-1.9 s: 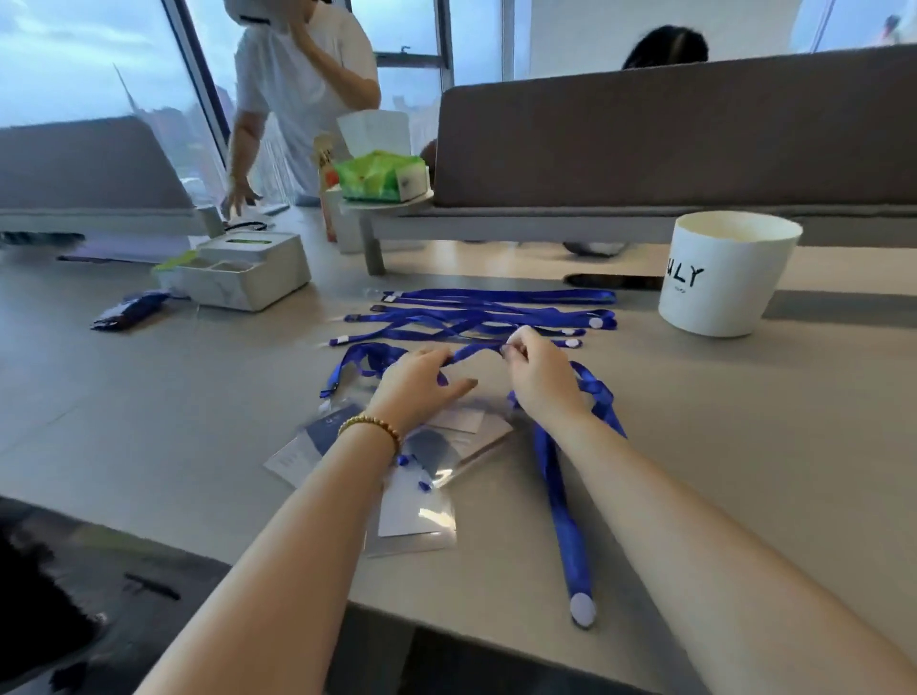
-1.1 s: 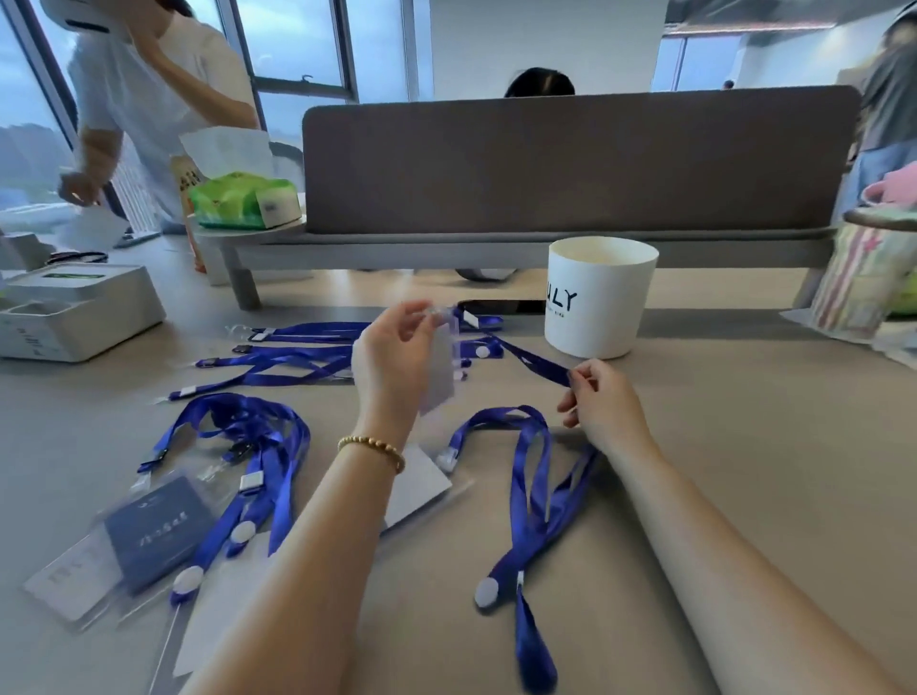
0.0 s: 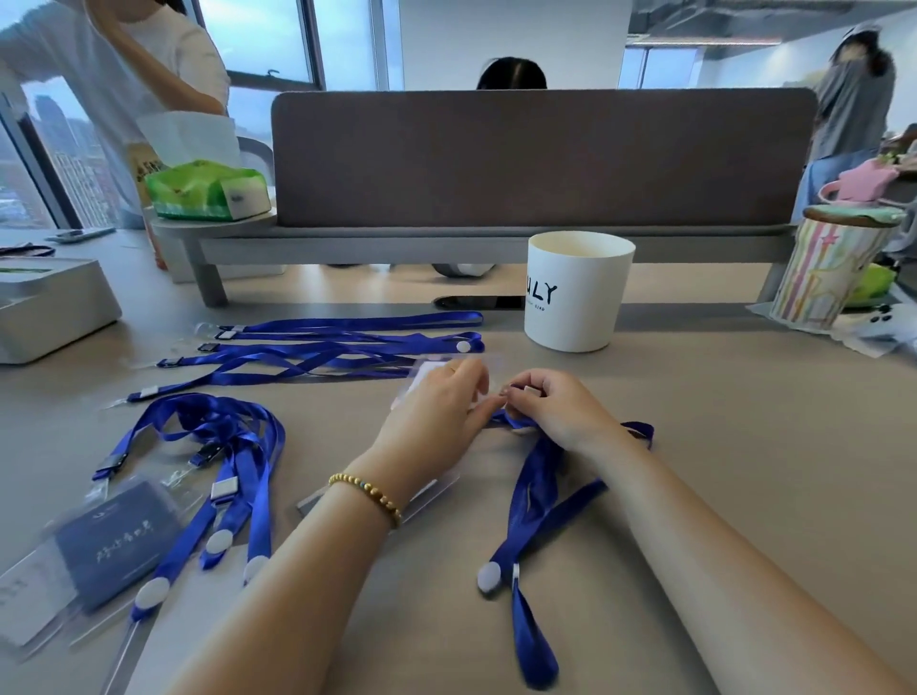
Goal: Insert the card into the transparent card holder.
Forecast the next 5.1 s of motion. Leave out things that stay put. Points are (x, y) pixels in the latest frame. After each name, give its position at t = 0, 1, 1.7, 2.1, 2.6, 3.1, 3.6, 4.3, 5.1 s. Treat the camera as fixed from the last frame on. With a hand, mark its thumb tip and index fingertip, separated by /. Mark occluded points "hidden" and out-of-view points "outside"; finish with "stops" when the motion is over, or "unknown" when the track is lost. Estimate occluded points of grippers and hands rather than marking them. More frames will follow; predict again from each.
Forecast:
small clear card holder with white card: (421, 378) (479, 391) (458, 351) (439, 406) (440, 407) (463, 371) hidden hidden (480, 359)
blue lanyard with round white button: (580, 497) (579, 500) (585, 494) (592, 511) (595, 523) (598, 531) (590, 519) (610, 530) (604, 534)
left hand: (501, 391)/(483, 380) (486, 408)/(477, 390) (439, 320)/(441, 306) (435, 348)/(461, 346) (447, 356)/(455, 332) (480, 385)/(485, 368) (451, 371)/(449, 363) (488, 382)/(489, 355) (483, 383)/(484, 374)
right hand: (499, 387)/(496, 399) (494, 409)/(470, 415) (487, 348)/(499, 325) (485, 381)/(469, 387) (486, 378)/(481, 389) (487, 383)/(471, 393) (496, 363)/(484, 353) (497, 386)/(479, 390) (496, 387)/(475, 389)

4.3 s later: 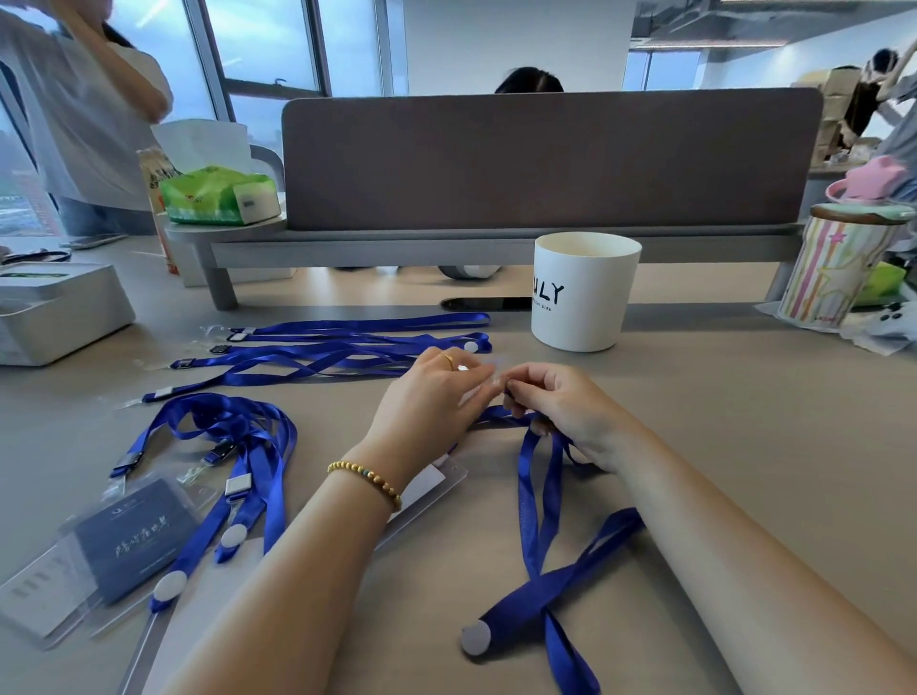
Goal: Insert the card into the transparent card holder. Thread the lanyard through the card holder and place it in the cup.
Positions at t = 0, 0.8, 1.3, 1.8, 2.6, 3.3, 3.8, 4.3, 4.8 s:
small clear card holder with white card: hidden (489, 357) (484, 354) (475, 355) (484, 369) (468, 388) (453, 405) stops
blue lanyard with round white button: (619, 526) (613, 531) (612, 534) (611, 533) (620, 530) (632, 524) (667, 529) (670, 492) (608, 515)
left hand: (496, 380)/(497, 354) (492, 381)/(492, 373) (480, 380)/(486, 382) (471, 388)/(478, 386) (482, 396)/(491, 364) (521, 421)/(484, 420) (589, 522)/(583, 514) (484, 349)/(499, 348) (552, 401)/(538, 370)
right hand: (505, 384)/(487, 388) (504, 386)/(483, 387) (503, 387)/(477, 391) (507, 391)/(482, 394) (501, 378)/(490, 384) (582, 348)/(575, 332) (615, 366)/(601, 364) (558, 416)/(579, 449) (562, 457)/(547, 457)

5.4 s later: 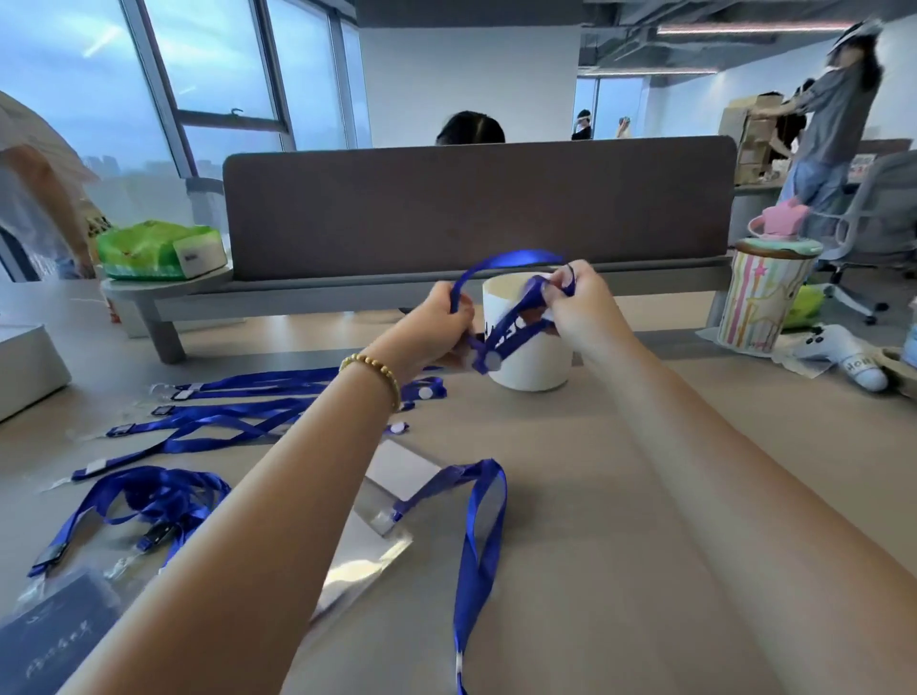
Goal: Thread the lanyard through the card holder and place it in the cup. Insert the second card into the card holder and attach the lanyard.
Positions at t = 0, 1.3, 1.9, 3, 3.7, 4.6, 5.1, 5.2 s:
small clear card holder with white card: (401, 470) (401, 470) (371, 463) (324, 500) (324, 500) (324, 500) (345, 492) (350, 494)
blue lanyard with white clasp: (222, 443) (222, 443) (222, 443) (391, 375) (408, 434) (481, 441) (492, 438) (496, 442)
left hand: (466, 302)/(471, 305) (411, 444)/(407, 417) (367, 433)/(342, 399) (318, 412)/(325, 418) (368, 451)/(391, 459) (365, 437)/(357, 441) (379, 511)/(361, 449) (369, 493)/(354, 445)
right hand: (547, 281)/(552, 286) (468, 398)/(456, 395) (402, 437)/(416, 461) (490, 378)/(477, 386) (437, 437)/(413, 382) (371, 461)/(374, 465) (414, 440)/(417, 455) (426, 448)/(412, 456)

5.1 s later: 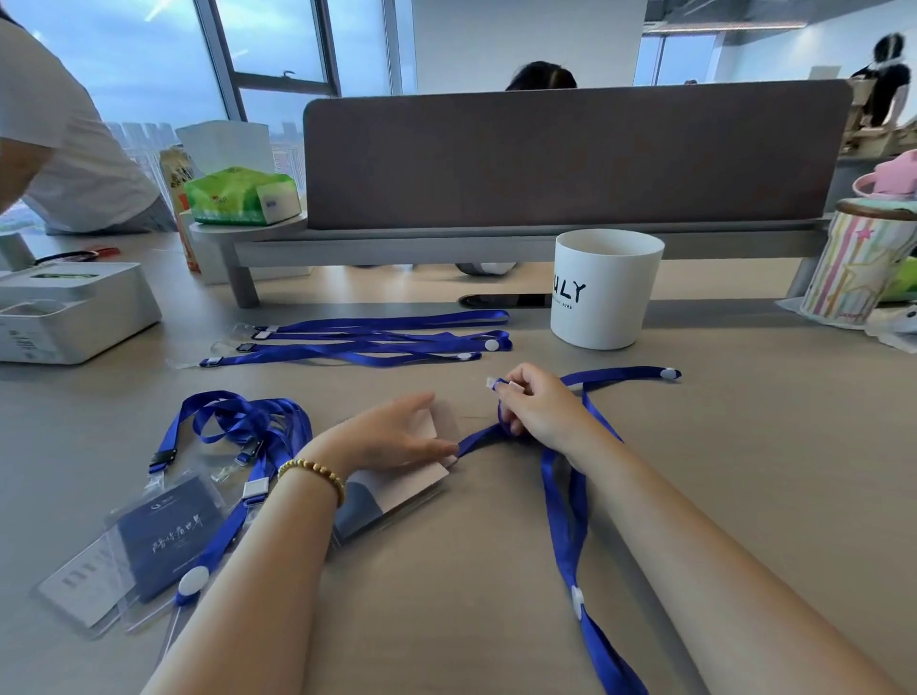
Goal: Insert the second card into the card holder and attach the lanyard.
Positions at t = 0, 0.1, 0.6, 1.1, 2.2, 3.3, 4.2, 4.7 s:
small clear card holder with white card: (423, 426) (427, 428) (430, 436) (444, 414) (435, 430) (427, 426) (421, 415) (423, 426)
blue lanyard with white clasp: (573, 381) (576, 386) (584, 387) (590, 402) (586, 443) (581, 399) (589, 392) (590, 393)
left hand: (458, 443)/(435, 389) (447, 427)/(428, 385) (455, 433)/(416, 409) (467, 409)/(429, 366) (476, 389)/(447, 398) (457, 382)/(431, 374) (473, 394)/(456, 370) (476, 401)/(462, 387)
right hand: (493, 379)/(496, 394) (504, 389)/(490, 395) (490, 378)/(484, 390) (483, 393)/(473, 406) (490, 411)/(479, 429) (466, 396)/(456, 402) (479, 401)/(472, 387) (474, 400)/(469, 398)

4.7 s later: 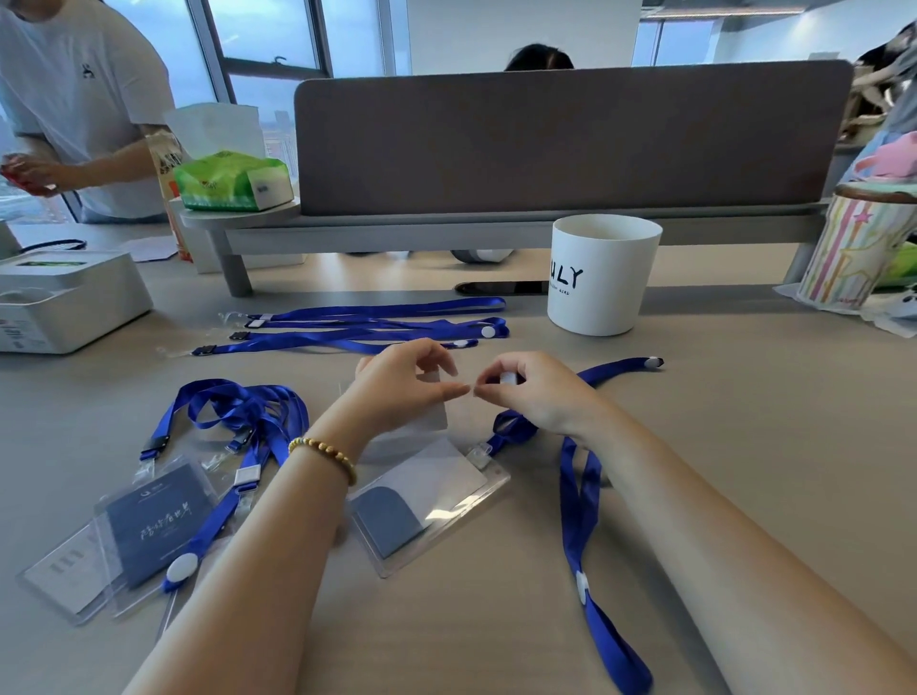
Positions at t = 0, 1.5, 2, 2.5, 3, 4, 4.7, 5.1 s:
small clear card holder with white card: (420, 411) (418, 402) (422, 397) (423, 391) (429, 382) (434, 379) (438, 382) (440, 369)
left hand: (472, 386)/(459, 373) (451, 380)/(439, 360) (454, 380)/(446, 365) (455, 370)/(446, 355) (464, 355)/(456, 332) (476, 358)/(462, 343) (474, 353)/(449, 344) (462, 343)/(443, 334)
right hand: (471, 385)/(466, 384) (461, 380)/(460, 381) (453, 385)/(455, 388) (453, 369)/(458, 378) (472, 361)/(463, 363) (482, 364)/(471, 372) (479, 358)/(473, 364) (486, 349)/(477, 358)

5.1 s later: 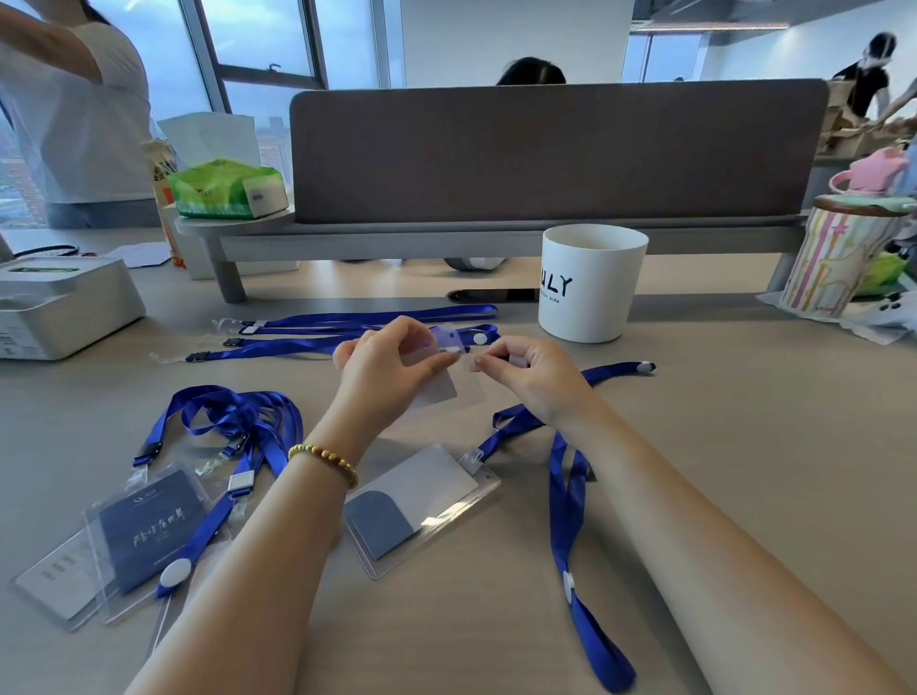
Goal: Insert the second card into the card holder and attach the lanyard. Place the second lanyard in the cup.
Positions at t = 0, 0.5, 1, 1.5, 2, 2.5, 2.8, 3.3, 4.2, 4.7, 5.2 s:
small clear card holder with white card: (431, 375) (476, 351) (522, 335) (559, 371) (514, 370) (502, 365) (555, 361) (529, 368) stops
blue lanyard with white clasp: (587, 378) (634, 373) (775, 309) (742, 346) (747, 366) (744, 366) (744, 358) (753, 371) stops
large clear card holder with blue and white card: (413, 504) (413, 504) (413, 504) (413, 504) (413, 504) (413, 504) (413, 504) (413, 504) (396, 487) (403, 488) (432, 434)
blue lanyard with white slider: (566, 509) (566, 509) (566, 509) (566, 509) (566, 509) (566, 509) (566, 509) (566, 509) (602, 540) (607, 548) (606, 553)
left hand: (453, 350)/(434, 341) (463, 319)/(457, 320) (510, 296)/(508, 304) (550, 334)/(535, 351) (593, 380)/(563, 359) (580, 360)/(560, 354) (541, 345)/(536, 337) (430, 398)/(430, 382) (462, 436)/(471, 428) (467, 426)/(478, 422) (476, 397)/(482, 383)
right hand: (476, 356)/(467, 365) (603, 344)/(604, 355) (797, 319)/(781, 321) (808, 357)/(800, 341) (716, 365)/(724, 362) (777, 367)/(784, 356) (723, 369)/(714, 359) (504, 432)/(464, 417) (518, 387)/(491, 402) (515, 404)/(497, 418) (493, 410)/(481, 429)

